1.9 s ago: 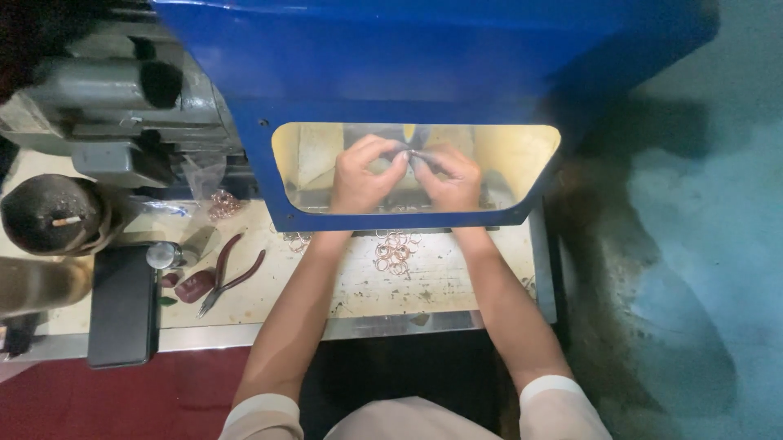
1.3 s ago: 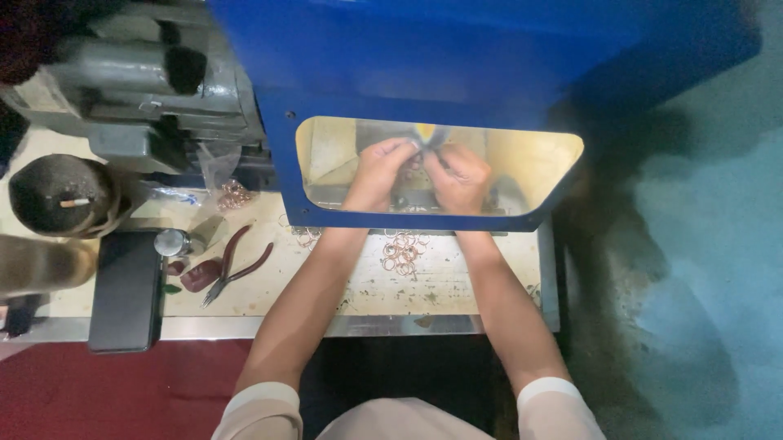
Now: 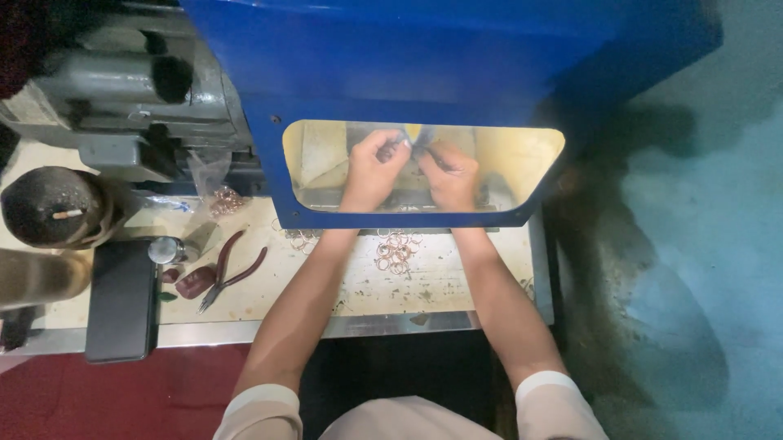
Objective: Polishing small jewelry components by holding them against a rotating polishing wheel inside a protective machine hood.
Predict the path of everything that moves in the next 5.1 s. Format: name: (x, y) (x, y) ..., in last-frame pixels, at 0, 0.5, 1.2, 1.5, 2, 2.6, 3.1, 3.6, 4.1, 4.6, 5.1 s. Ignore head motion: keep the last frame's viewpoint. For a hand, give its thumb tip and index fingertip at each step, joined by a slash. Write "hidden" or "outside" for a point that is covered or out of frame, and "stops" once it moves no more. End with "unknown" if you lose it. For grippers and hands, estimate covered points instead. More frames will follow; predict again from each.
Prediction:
small metal ring: (411, 147) (403, 154) (406, 149) (407, 148) (411, 159) (410, 146) (407, 151) (405, 140) (405, 143) (396, 193) (386, 248)
left hand: (410, 145)/(406, 136) (406, 151)/(410, 151) (408, 146)/(405, 138) (409, 144)/(405, 138) (412, 159)/(411, 148) (408, 146)/(411, 141) (404, 149)/(403, 141) (402, 145)/(403, 137) (402, 142)/(407, 142) (379, 210)/(381, 216) (380, 256)/(378, 255)
right hand: (417, 149)/(415, 156) (406, 161)/(406, 155) (404, 150)/(406, 153) (409, 150)/(411, 150) (411, 162)/(415, 156) (408, 147)/(406, 147) (407, 155)/(408, 151) (403, 142)/(402, 143) (407, 148)/(409, 144) (424, 225)/(427, 223) (397, 254)/(399, 244)

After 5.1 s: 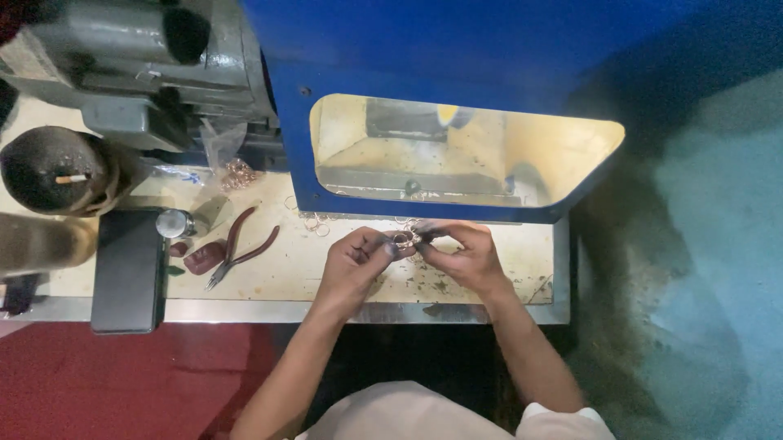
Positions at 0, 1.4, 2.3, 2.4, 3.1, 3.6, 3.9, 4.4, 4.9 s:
small metal ring: (403, 240) (430, 128) (431, 116) (427, 115) (436, 120) (436, 125) (432, 129) (431, 117) (436, 124)
left hand: (395, 248)/(394, 246) (429, 127)/(430, 117) (430, 115)/(431, 107) (427, 115)/(429, 107) (434, 117)/(435, 109) (440, 122)/(438, 118) (432, 124)/(435, 121) (433, 125)/(435, 117) (437, 123)/(440, 115)
right hand: (413, 245)/(416, 236) (425, 143)/(432, 146) (429, 121)/(430, 128) (415, 122)/(420, 130) (443, 126)/(448, 124) (443, 130)/(449, 129) (439, 132)/(442, 128) (434, 123)/(435, 124) (439, 126)/(442, 129)

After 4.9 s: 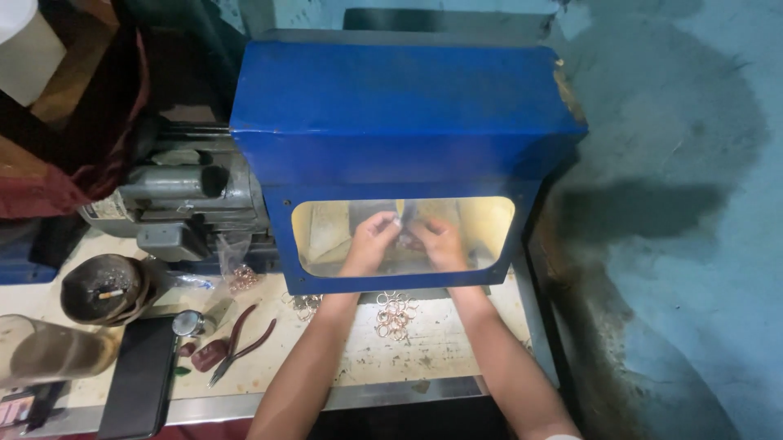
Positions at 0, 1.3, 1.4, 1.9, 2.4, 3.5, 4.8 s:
small metal ring: (401, 221) (392, 213) (391, 213) (383, 212) (377, 208) (401, 222) (401, 222)
dark lump of polishing compound: (386, 268) (386, 268) (386, 268) (399, 259) (406, 223) hidden hidden
left hand: (400, 220)/(402, 215) (391, 214)/(391, 211) (387, 214)/(384, 213) (385, 212)/(379, 205) (378, 204)/(373, 200) (402, 218)/(400, 213) (401, 219)/(404, 218)
right hand: (404, 223)/(408, 225) (393, 222)/(399, 226) (393, 226)/(397, 227) (389, 281)/(384, 262) (400, 224)/(407, 219) (401, 225)/(403, 228) (408, 224)/(411, 225)

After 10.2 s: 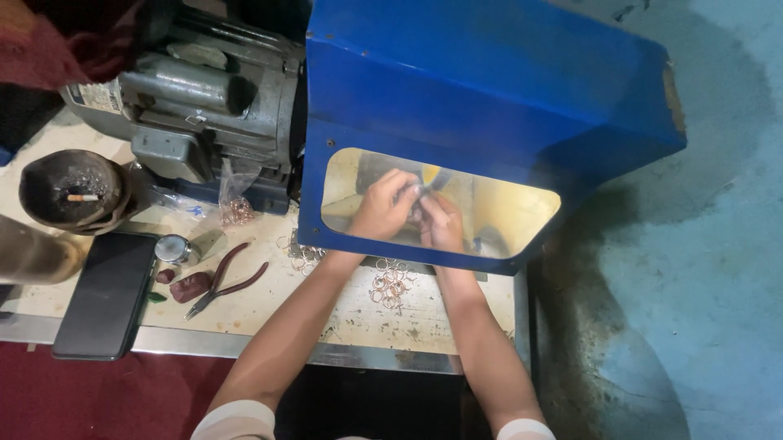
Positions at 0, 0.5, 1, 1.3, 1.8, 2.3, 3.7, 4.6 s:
small metal ring: (421, 189) (423, 206) (424, 206) (422, 194) stops
left hand: (419, 187)/(420, 185) (424, 209)/(430, 208) (423, 209)/(429, 204) (426, 192)/(428, 191) (419, 187)/(420, 185) (419, 190)/(421, 187) (428, 201)/(431, 192) (423, 192)/(423, 186)
right hand: (418, 192)/(422, 201) (422, 211)/(419, 211) (421, 209)/(418, 210) (422, 198)/(425, 203) (420, 190)/(423, 198) (418, 193)/(423, 203) (428, 202)/(431, 200) (428, 193)/(430, 204)

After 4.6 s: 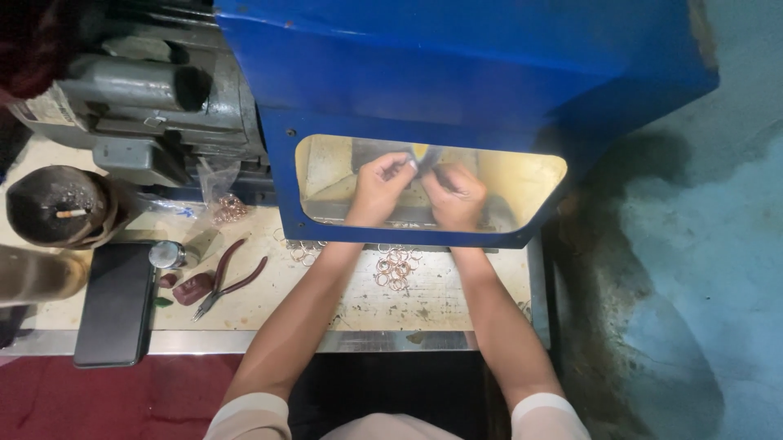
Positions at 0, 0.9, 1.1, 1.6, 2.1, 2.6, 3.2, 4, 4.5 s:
small metal ring: (416, 164) hidden hidden (388, 152) (397, 151) (416, 164) (418, 162) (413, 168) (420, 167)
left hand: (417, 164)/(416, 157) (371, 145)/(366, 137) (375, 153)/(367, 145) (387, 156)/(372, 139) (396, 153)/(391, 141) (415, 170)/(411, 154) (420, 161)/(417, 153) (413, 169)/(411, 159) (416, 170)/(418, 165)
right hand: (420, 165)/(424, 176) (421, 166)/(427, 162) (410, 153)/(419, 143) (415, 165)/(434, 141) (417, 173)/(450, 145) (418, 174)/(420, 164) (427, 168)/(430, 175) (420, 172)/(421, 176) (423, 171)/(423, 175)

